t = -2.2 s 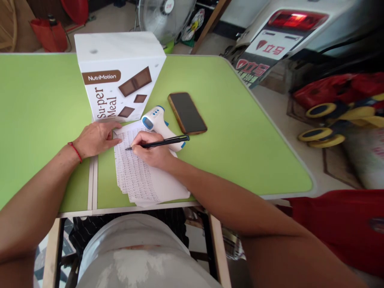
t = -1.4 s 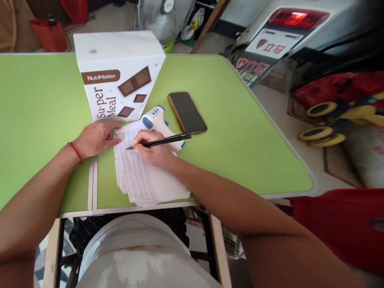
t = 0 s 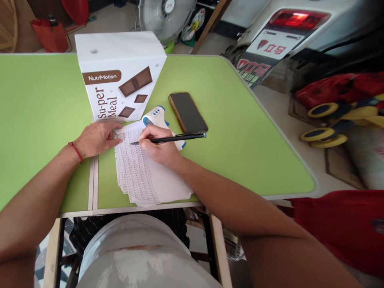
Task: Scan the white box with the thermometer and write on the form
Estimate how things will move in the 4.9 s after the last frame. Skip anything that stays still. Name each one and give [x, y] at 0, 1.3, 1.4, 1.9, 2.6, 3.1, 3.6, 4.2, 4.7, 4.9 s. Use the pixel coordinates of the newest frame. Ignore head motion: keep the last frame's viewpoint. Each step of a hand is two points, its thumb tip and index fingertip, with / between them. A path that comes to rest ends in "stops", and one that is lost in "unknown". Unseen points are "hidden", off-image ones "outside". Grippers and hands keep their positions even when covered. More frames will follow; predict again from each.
black pen: [168, 139] [153, 174] stops
white and blue infrared thermometer: [161, 122] [158, 122] [157, 121] [145, 139] [143, 141] [143, 143] [141, 144] [141, 144] [141, 143] [148, 139]
white NutriMotion box: [120, 81] [114, 84] [112, 82] [113, 86] [120, 93] stops
left hand: [119, 140]/[120, 130] [114, 115]/[99, 92] [113, 113]/[99, 97] [109, 110]/[100, 103] [115, 115]/[104, 108] [116, 119]/[108, 107] [116, 119]/[108, 107] [116, 119]/[109, 108] [117, 119]/[109, 108] [113, 117]/[102, 105]
right hand: [139, 142]/[141, 143] [150, 133]/[159, 128] [151, 132]/[157, 130] [127, 148]/[133, 147] [123, 148]/[132, 151] [126, 150]/[131, 154] [124, 149]/[130, 155] [124, 148]/[130, 153] [123, 149]/[129, 153] [131, 148]/[128, 145]

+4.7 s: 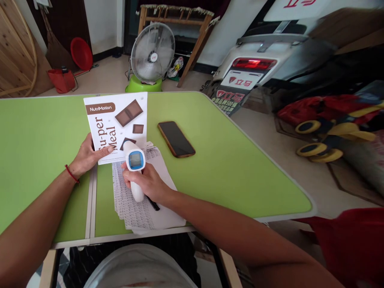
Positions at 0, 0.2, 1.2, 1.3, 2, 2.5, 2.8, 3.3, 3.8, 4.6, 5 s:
black pen: [148, 198] [148, 198] [148, 198] [148, 198] [160, 164] [159, 162] [156, 161] [155, 163] [156, 162] [156, 162] [159, 160]
white and blue infrared thermometer: [136, 170] [140, 167] [151, 152] stops
white NutriMotion box: [117, 128] [117, 127] [112, 121] stops
left hand: [115, 148]/[109, 138] [112, 147]/[104, 136] [110, 145]/[99, 127] [107, 141]/[89, 120] [121, 165]/[123, 154] [122, 168]/[123, 156] stops
right hand: [121, 174]/[126, 178] [127, 174]/[125, 171] [139, 162]/[142, 156] [133, 175]/[136, 171] [140, 151]/[133, 161] [135, 165]/[136, 165] [134, 164]/[135, 166] [134, 166]/[135, 167] [134, 165]/[136, 166] stops

